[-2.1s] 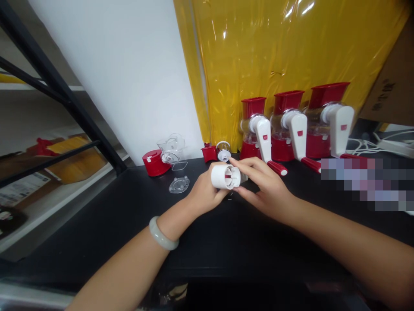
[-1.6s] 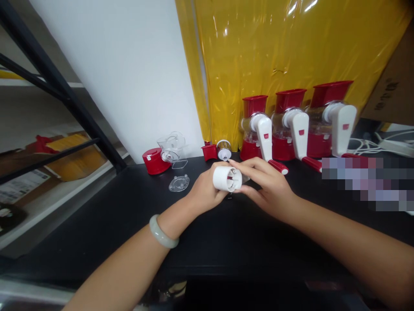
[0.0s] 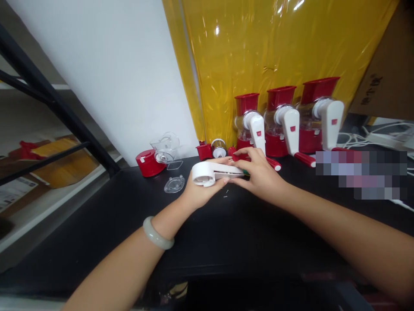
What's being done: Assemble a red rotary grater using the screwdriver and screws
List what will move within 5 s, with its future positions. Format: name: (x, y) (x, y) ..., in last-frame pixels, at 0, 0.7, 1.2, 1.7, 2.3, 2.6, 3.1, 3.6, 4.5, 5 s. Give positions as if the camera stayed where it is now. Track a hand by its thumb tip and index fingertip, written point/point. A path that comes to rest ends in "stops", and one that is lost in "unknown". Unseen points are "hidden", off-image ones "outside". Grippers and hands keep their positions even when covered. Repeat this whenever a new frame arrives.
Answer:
white crank handle with red grip: (217, 171) (217, 178) (217, 180) (217, 179) (215, 172) (215, 173) (214, 172) (214, 173) (209, 168) (213, 166)
left hand: (233, 180)/(231, 159) (235, 185)/(233, 169) (236, 187)/(235, 170) (236, 187)/(234, 169) (230, 185)/(228, 165) (231, 184)/(229, 165) (231, 183)/(230, 165) (233, 183)/(230, 166) (229, 172)/(225, 163) (226, 177)/(220, 182)
right hand: (231, 180)/(230, 169) (234, 177)/(234, 174) (235, 177)/(237, 174) (235, 176)/(236, 173) (230, 179)/(235, 172) (230, 178)/(234, 172) (231, 177)/(234, 173) (232, 177)/(234, 174) (229, 177)/(232, 167) (232, 178)/(227, 147)

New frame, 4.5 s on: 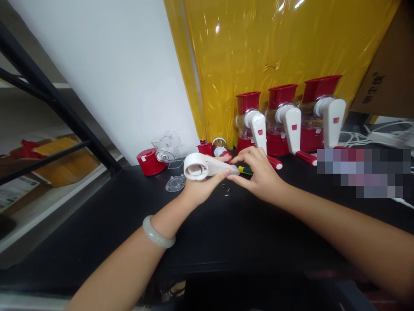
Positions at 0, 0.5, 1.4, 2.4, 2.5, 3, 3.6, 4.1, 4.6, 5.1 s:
white crank handle with red grip: (211, 167) (214, 165) (223, 178) (214, 167) (216, 170) (216, 172) (214, 174) (215, 180) (204, 200) (204, 200)
green and yellow screwdriver: (245, 170) (245, 170) hidden (247, 170) (246, 170) (250, 162) (251, 166) (247, 169) (246, 170) (253, 162)
small silver screw: hidden hidden hidden (223, 186) (223, 186) (223, 186) (223, 186) (223, 186) (224, 186) (224, 178)
left hand: (230, 171)/(227, 162) (228, 176)/(221, 181) (226, 193)/(227, 190) (215, 178)/(218, 175) (217, 179)/(219, 177) (218, 177)/(215, 172) (218, 177)/(212, 175) (216, 183)/(213, 173) (216, 180)/(221, 181) (228, 182)/(224, 180)
right hand: (230, 176)/(233, 165) (233, 177)/(229, 145) (231, 183)/(225, 168) (252, 176)/(249, 167) (253, 176)/(250, 168) (253, 155)/(256, 153) (254, 155)/(258, 153) (250, 160)/(253, 157) (249, 161)/(253, 158) (261, 152)/(264, 149)

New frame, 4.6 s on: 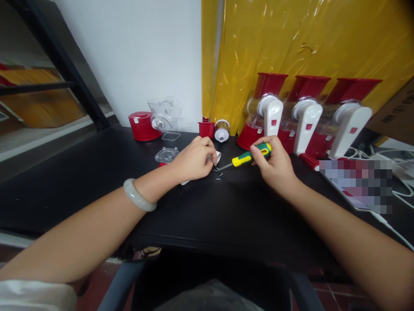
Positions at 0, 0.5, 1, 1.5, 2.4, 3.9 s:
green and yellow screwdriver: (245, 158) (255, 151) stops
small silver screw: (216, 169) (219, 161) (219, 162) (219, 164) (220, 162) (217, 161)
left hand: (210, 161)/(215, 164) (222, 166)/(218, 163) stops
right hand: (251, 148)/(256, 147) (269, 140)/(273, 139) (269, 141)/(273, 139) (267, 142)/(271, 141) stops

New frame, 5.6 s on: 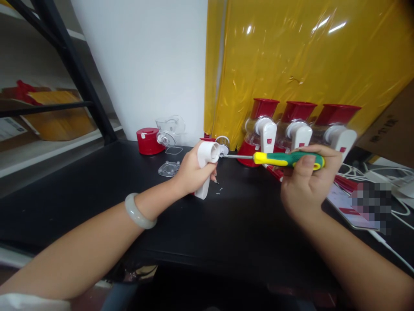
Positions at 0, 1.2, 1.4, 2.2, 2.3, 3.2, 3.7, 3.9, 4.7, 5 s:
white crank handle with red grip: (204, 171) (205, 175) (205, 174) (203, 175) (203, 176) (202, 177) (201, 177) stops
green and yellow screwdriver: hidden (271, 159) (270, 159) (259, 157) (259, 157) (254, 159) (251, 161) stops
left hand: (215, 165)/(216, 152) (218, 167)/(218, 155) (218, 167)/(218, 154) (214, 165)/(215, 155) (215, 166)/(216, 155) (212, 166)/(214, 156) (211, 167)/(213, 158) (210, 167)/(212, 158) (211, 169)/(211, 163) (212, 169)/(212, 163)

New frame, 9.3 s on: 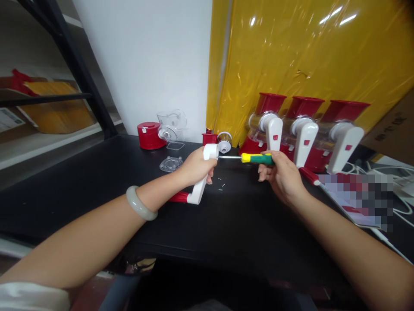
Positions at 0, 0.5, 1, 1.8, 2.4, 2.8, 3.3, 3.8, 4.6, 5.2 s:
right hand: (271, 151)/(264, 155) (275, 148)/(267, 160) (272, 156)/(267, 155) (271, 150)/(265, 154) (279, 148)/(267, 154) (271, 155)/(266, 153) (270, 152)/(266, 153) (270, 150)/(267, 154) (269, 157)/(265, 154) (268, 151)/(264, 156)

